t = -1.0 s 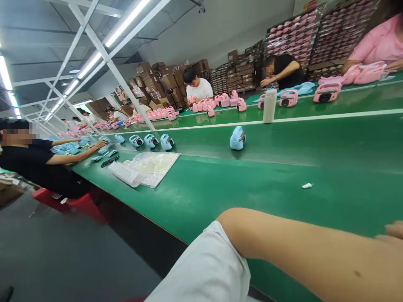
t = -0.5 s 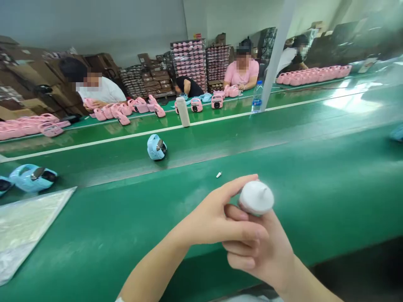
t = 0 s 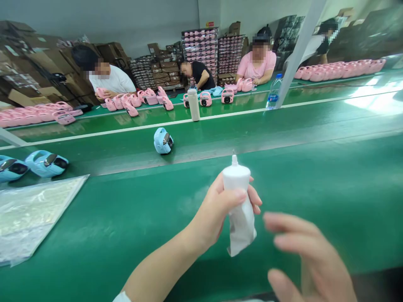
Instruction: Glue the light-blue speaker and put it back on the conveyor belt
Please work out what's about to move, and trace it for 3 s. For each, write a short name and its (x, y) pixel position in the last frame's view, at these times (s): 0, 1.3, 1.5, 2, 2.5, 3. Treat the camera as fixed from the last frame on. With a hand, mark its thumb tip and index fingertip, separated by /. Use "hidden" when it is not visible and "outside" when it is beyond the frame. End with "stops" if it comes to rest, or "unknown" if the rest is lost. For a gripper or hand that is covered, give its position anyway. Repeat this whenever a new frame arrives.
white glue tube with nozzle: (239, 206) (251, 213) (249, 211) (249, 210) (250, 212) (254, 219)
left hand: (249, 194)/(252, 184) (283, 235)/(255, 210) (279, 228)/(257, 213) (282, 232)/(257, 216) (282, 228)/(259, 218) (292, 251)/(260, 226)

